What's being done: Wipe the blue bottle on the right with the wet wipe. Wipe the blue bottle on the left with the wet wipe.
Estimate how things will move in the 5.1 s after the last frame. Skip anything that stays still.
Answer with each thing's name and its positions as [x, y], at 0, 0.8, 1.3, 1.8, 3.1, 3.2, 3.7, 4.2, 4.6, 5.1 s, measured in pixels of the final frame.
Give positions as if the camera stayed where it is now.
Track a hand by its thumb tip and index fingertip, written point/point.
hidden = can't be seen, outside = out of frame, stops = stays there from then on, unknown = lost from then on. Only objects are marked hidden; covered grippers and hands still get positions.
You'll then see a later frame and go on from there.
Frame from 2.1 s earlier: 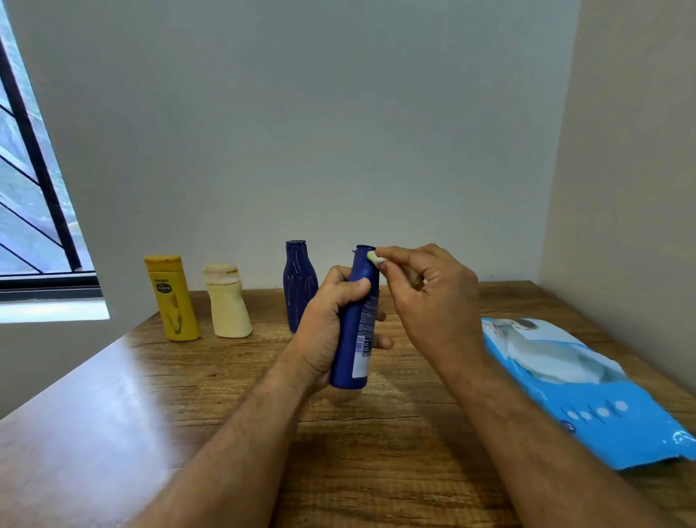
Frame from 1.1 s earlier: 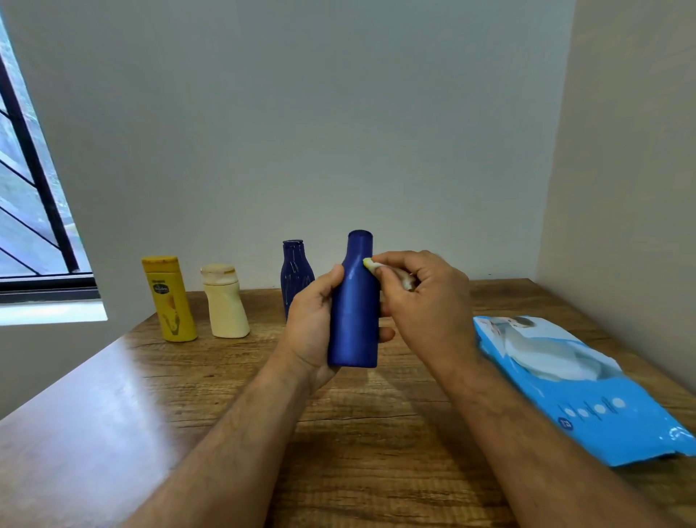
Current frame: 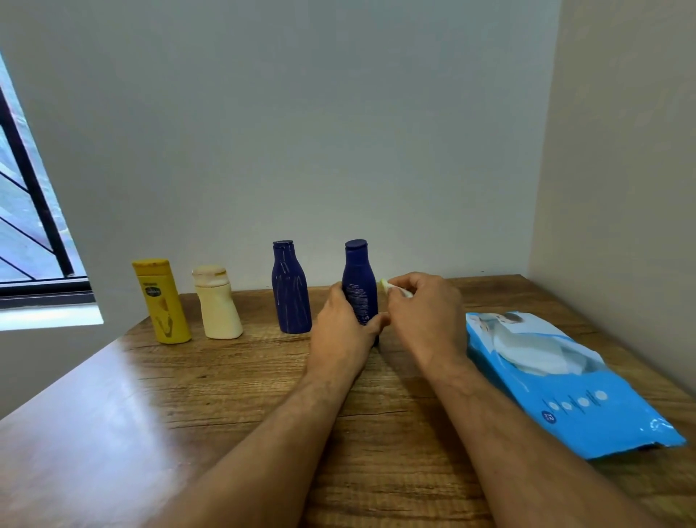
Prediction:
dark blue lotion bottle: [360, 288] [372, 284] [353, 252] stops
dark blue lotion bottle: [290, 287] [290, 287] [290, 287] [290, 287] [318, 292] [325, 293] [325, 296] [325, 296] [338, 306] [325, 301]
folded white wet wipe: [394, 288] [396, 300] [370, 327] [350, 326] [360, 281] [362, 278] [347, 295] [351, 285] [375, 271] [358, 289]
left hand: [389, 312]/[352, 283] [391, 315]/[355, 296] [356, 337]/[325, 307] [321, 285]/[258, 270] [314, 292]/[340, 285] [323, 294]/[346, 284] [341, 304]/[335, 273] [339, 312]/[340, 275] [357, 332]/[345, 281] [347, 324]/[330, 272]
right hand: [396, 283]/[392, 278] [396, 303]/[400, 296] [374, 329]/[377, 320] [350, 327]/[347, 319] [343, 278]/[345, 268] [346, 273]/[351, 264] [340, 297]/[328, 280] [346, 290]/[333, 271] [372, 270]/[361, 255] [352, 291]/[345, 275]

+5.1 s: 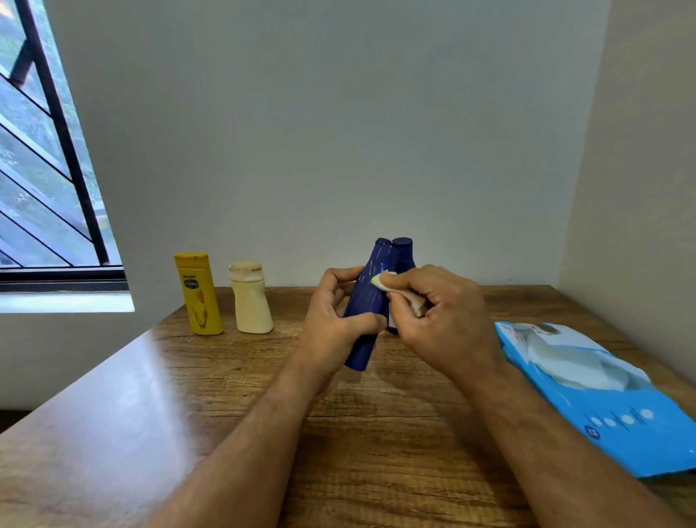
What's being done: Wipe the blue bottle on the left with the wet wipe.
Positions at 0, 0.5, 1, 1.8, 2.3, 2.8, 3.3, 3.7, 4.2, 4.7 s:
dark blue lotion bottle: [369, 302] [375, 305] [371, 306] [350, 302] [367, 311] [371, 312] [364, 305] [366, 310] [370, 309] [352, 303]
folded white wet wipe: [398, 291] [395, 288] [391, 288] [363, 335] [385, 297] [398, 284] [377, 317] [385, 307] [406, 276] [380, 309]
left hand: [386, 325]/[369, 273] [371, 309]/[388, 289] [365, 306]/[378, 272] [331, 282]/[354, 274] [348, 275]/[379, 285] [359, 271]/[392, 286] [347, 272]/[383, 287] [363, 274]/[385, 287] [358, 271]/[388, 287] [338, 271]/[369, 284]
right hand: [392, 293]/[386, 276] [392, 290]/[378, 272] [386, 290]/[373, 270] [348, 339]/[332, 329] [374, 298]/[362, 287] [391, 281]/[381, 271] [367, 317]/[352, 313] [375, 307]/[362, 300] [398, 274]/[389, 264] [371, 308]/[360, 305]

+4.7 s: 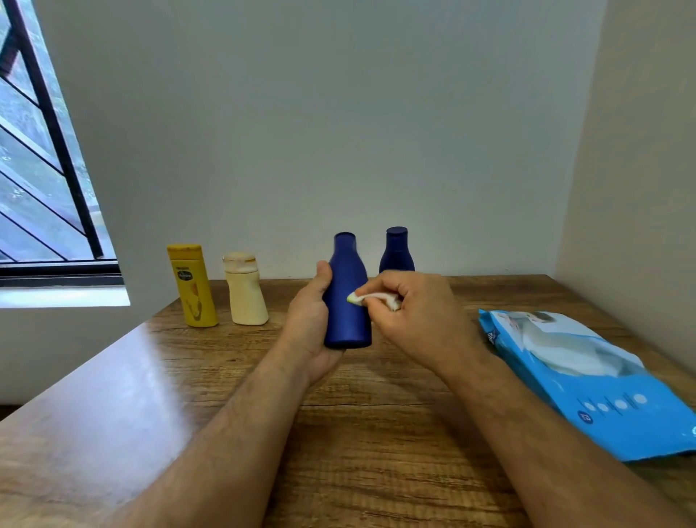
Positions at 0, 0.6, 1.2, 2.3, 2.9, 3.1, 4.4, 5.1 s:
dark blue lotion bottle: [346, 292] [354, 296] [355, 295] [342, 289] [357, 302] [347, 296] [361, 298] [360, 294]
folded white wet wipe: [374, 297] [379, 295] [374, 316] [372, 307] [408, 259] [379, 289] [391, 283] [382, 281]
left hand: [331, 260]/[364, 273] [348, 264]/[372, 270] [345, 265]/[372, 272] [322, 263]/[352, 273] [346, 276]/[368, 270] [336, 271]/[359, 263] [394, 309]/[368, 260] [352, 270]/[376, 271]
right hand: [365, 297]/[354, 294] [367, 296]/[359, 294] [363, 317]/[353, 315] [359, 310]/[347, 306] [398, 254]/[398, 247] [366, 292]/[361, 283] [380, 286]/[369, 268] [375, 282]/[362, 272]

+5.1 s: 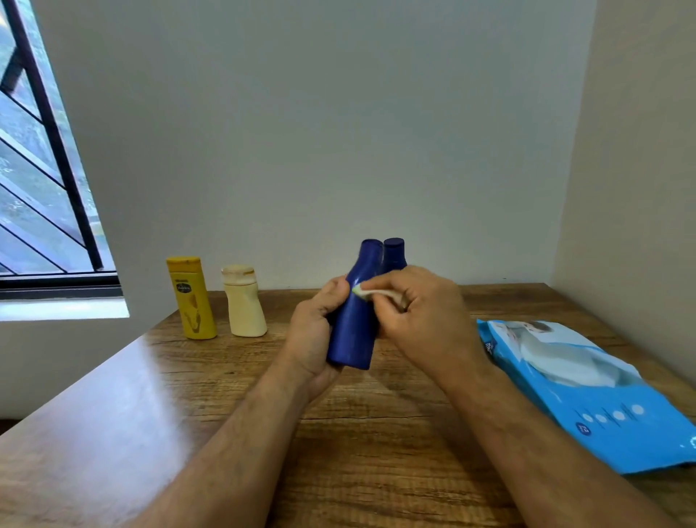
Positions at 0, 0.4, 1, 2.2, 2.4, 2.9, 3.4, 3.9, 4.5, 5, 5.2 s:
dark blue lotion bottle: [358, 306] [339, 300] [329, 301] [344, 305] [359, 316] [331, 301] [323, 302] [340, 309] [359, 312] [359, 308] [345, 302]
folded white wet wipe: [380, 293] [358, 325] [358, 334] [367, 328] [384, 297] [365, 330] [359, 327] [366, 306] [383, 282] [382, 286] [365, 313]
left hand: [349, 282]/[373, 282] [321, 279]/[352, 279] [315, 282]/[341, 280] [332, 282]/[355, 276] [345, 291]/[370, 285] [317, 279]/[338, 284] [308, 283]/[323, 279] [337, 283]/[345, 276] [357, 279]/[384, 292] [346, 282]/[373, 287] [324, 267]/[364, 284]
right hand: [372, 293]/[359, 284] [343, 330]/[329, 322] [346, 342]/[332, 332] [352, 333]/[346, 329] [376, 299]/[364, 293] [352, 334]/[345, 334] [350, 331]/[335, 321] [358, 308]/[344, 296] [377, 284]/[367, 270] [374, 285]/[367, 276] [357, 315]/[344, 306]

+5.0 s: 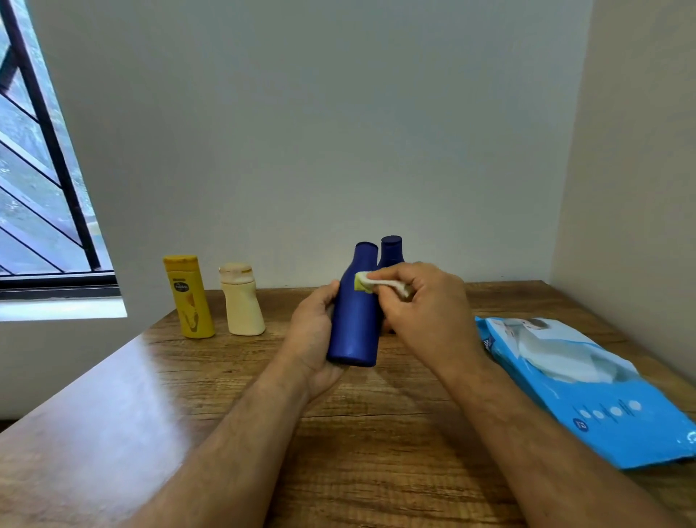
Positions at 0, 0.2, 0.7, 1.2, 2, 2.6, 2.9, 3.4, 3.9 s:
dark blue lotion bottle: [357, 306] [343, 300] [343, 298] [324, 298] [334, 301] stops
folded white wet wipe: [380, 283] [362, 311] [377, 292] [371, 287] [374, 298] [352, 317] [363, 311] [366, 303] [362, 305]
left hand: [343, 280]/[371, 284] [321, 265]/[362, 281] [332, 273]/[354, 273] [309, 281]/[317, 260] [317, 289]/[346, 268] [319, 298]/[345, 299] [314, 296]/[338, 297] [315, 295]/[338, 288] [311, 294]/[332, 284]
right hand: [371, 283]/[364, 274] [355, 313]/[342, 304] [373, 294]/[360, 286] [372, 288]/[356, 274] [353, 300]/[356, 287] [338, 321]/[327, 304] [347, 318]/[338, 305] [349, 308]/[340, 292] [344, 313]/[336, 298]

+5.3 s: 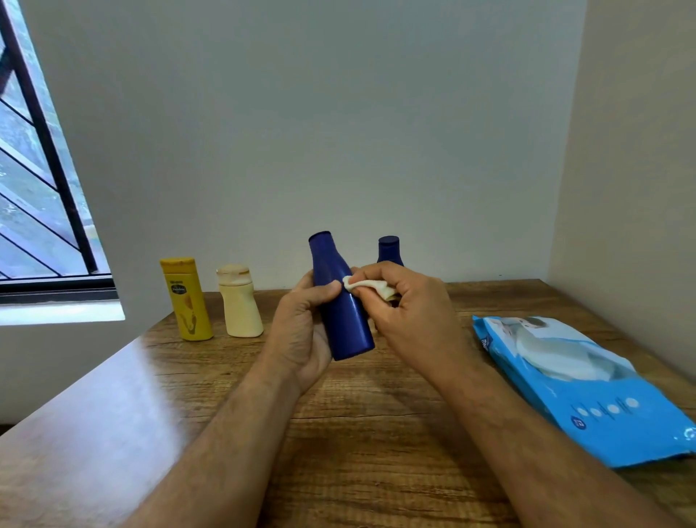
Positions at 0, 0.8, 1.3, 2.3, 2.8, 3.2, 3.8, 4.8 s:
dark blue lotion bottle: [339, 297] [341, 294] [342, 292] [356, 289] [350, 285] [360, 313] [354, 319] [333, 303]
folded white wet wipe: [371, 285] [387, 275] [378, 280] [391, 286] [396, 276] [397, 274] [395, 273] [375, 318]
left hand: [347, 290]/[348, 265] [350, 324]/[346, 278] [343, 317]/[340, 273] [369, 308]/[349, 270] [366, 302]/[343, 265] [366, 289]/[367, 264] [350, 284]/[380, 288] [305, 267]/[336, 278]
right hand: [354, 286]/[347, 278] [370, 278]/[366, 264] [362, 280]/[357, 265] [374, 286]/[382, 279] [377, 276]/[383, 263] [380, 271]/[383, 261] [378, 266]/[378, 261] [368, 327]/[364, 326]

